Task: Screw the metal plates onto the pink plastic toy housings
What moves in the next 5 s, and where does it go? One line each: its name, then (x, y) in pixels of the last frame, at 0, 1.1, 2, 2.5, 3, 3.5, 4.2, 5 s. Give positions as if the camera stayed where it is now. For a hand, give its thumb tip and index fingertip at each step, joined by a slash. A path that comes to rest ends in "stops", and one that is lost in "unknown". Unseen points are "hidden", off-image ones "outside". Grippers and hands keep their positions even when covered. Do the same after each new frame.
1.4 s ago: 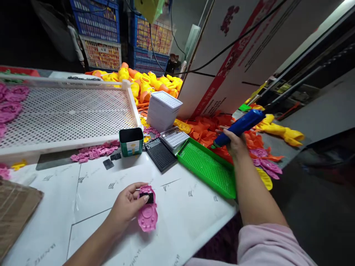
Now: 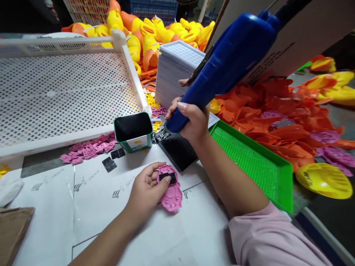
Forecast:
pink toy housing with dark plate: (170, 189) (161, 184) (159, 183) (158, 181) (158, 178) (155, 174) (154, 176) (156, 178)
blue electric screwdriver: (222, 72) (179, 112) (173, 129) (234, 59) (216, 71) (212, 75) (216, 71) (177, 111)
left hand: (174, 177)/(166, 165) (161, 170)/(156, 161) (159, 167)/(155, 162) (159, 166)/(154, 155) (164, 168)/(155, 157) (159, 164)/(150, 157) (159, 165)/(152, 156) (160, 165)/(156, 162)
right hand: (178, 103)/(180, 92) (171, 141)/(157, 92) (152, 169)/(148, 123) (188, 103)/(188, 82) (175, 102)/(176, 99) (173, 104)/(174, 96) (175, 102)/(176, 101) (154, 137)/(152, 103)

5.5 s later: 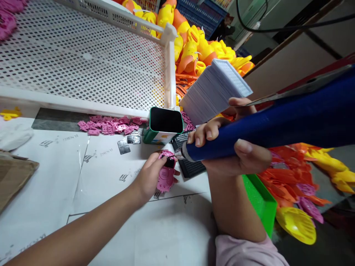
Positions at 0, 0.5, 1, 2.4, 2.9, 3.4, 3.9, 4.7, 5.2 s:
blue electric screwdriver: (275, 124) (277, 122) (269, 123) (321, 122) (274, 102) (272, 101) (303, 97) (240, 136) (232, 145)
left hand: (169, 156)/(167, 158) (167, 154)/(167, 159) (175, 161)/(169, 160) (182, 166)/(173, 156) (179, 165)/(171, 157) (180, 164)/(172, 155) (165, 147)/(167, 149) (158, 143)/(171, 151) (160, 145)/(170, 153)
right hand: (236, 141)/(237, 106) (238, 139)/(235, 105) (226, 146)/(226, 112) (259, 129)/(247, 125) (229, 113)/(222, 113) (223, 113)/(220, 110) (243, 109)/(232, 113) (232, 153)/(226, 111) (227, 174)/(223, 124)

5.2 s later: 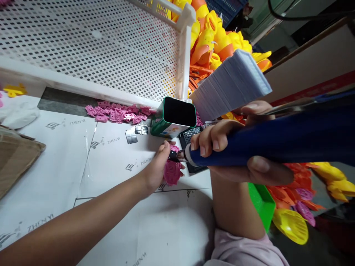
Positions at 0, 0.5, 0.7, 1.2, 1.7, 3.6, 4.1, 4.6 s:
pink toy housing with dark plate: (172, 166) (173, 165) (173, 162) (172, 163) (173, 163) (171, 163) (176, 168) (181, 173)
blue electric screwdriver: (275, 139) (295, 131) (314, 108) (299, 100) (300, 100) (295, 116) (288, 128) outside
left hand: (171, 136)/(178, 146) (169, 137)/(178, 147) (165, 137)/(177, 146) (167, 139)/(178, 148) (170, 137)/(178, 148) (177, 149)/(172, 148) unknown
right hand: (262, 170)/(266, 114) (290, 162)/(287, 100) (278, 113)/(283, 94) (247, 111)/(245, 106) (249, 111)/(247, 103) (261, 144)/(254, 101) (251, 158)/(244, 117) outside

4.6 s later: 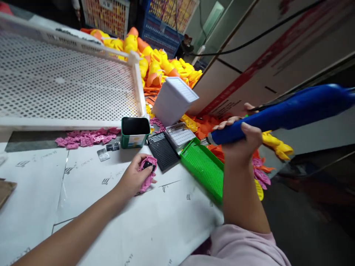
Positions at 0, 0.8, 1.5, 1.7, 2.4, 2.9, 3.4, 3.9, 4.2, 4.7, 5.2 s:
pink toy housing with dark plate: (148, 174) (119, 188) (109, 184) (101, 196) stops
blue electric screwdriver: (283, 115) (256, 135) (242, 146) stops
black perforated screw tray: (163, 152) (163, 152) (160, 155) (156, 176) (153, 201) (148, 190) (149, 191) (150, 194) stops
left hand: (155, 167)/(149, 160) (121, 196)/(121, 176) (109, 187)/(106, 170) (133, 193)/(130, 173) (152, 237)/(148, 189) (142, 216)/(150, 190) (144, 216)/(149, 190) (143, 219)/(151, 197) (145, 219)/(150, 197) (144, 220)/(151, 199) (143, 221)/(152, 204)

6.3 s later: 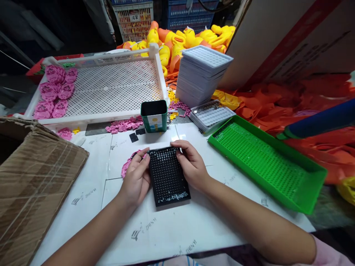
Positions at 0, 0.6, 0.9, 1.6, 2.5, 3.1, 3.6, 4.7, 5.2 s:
black perforated screw tray: (169, 177) (169, 178) (169, 177) (171, 181) (169, 180) (176, 186) stops
left hand: (151, 153)/(149, 149) (149, 150)/(153, 150) (150, 151)/(153, 150) (152, 154)/(156, 152) (152, 154)/(156, 152) (158, 162)/(161, 157) (161, 164)/(162, 159) stops
right hand: (179, 152)/(172, 147) (177, 152)/(171, 146) (176, 152)/(171, 146) (171, 159)/(166, 157) (172, 158)/(168, 157) (174, 159)/(172, 162) stops

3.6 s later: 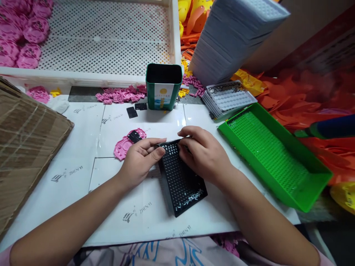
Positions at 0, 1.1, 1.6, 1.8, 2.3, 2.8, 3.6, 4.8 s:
black perforated screw tray: (182, 177) (183, 176) (183, 175) (184, 175) (187, 175) (189, 177) (192, 177) (198, 176)
left hand: (167, 147)/(166, 142) (168, 149)/(167, 141) (167, 148)/(167, 141) (168, 150)/(168, 141) (170, 149)/(167, 142) (165, 150)/(168, 141) (168, 152)/(169, 140) (175, 150)/(169, 140)
right hand: (180, 145)/(177, 149) (180, 145)/(176, 148) (179, 146)/(177, 147) (178, 146)/(176, 147) (180, 148)/(178, 150) (181, 148)/(177, 150) (182, 149)/(176, 149) (188, 142)/(182, 144)

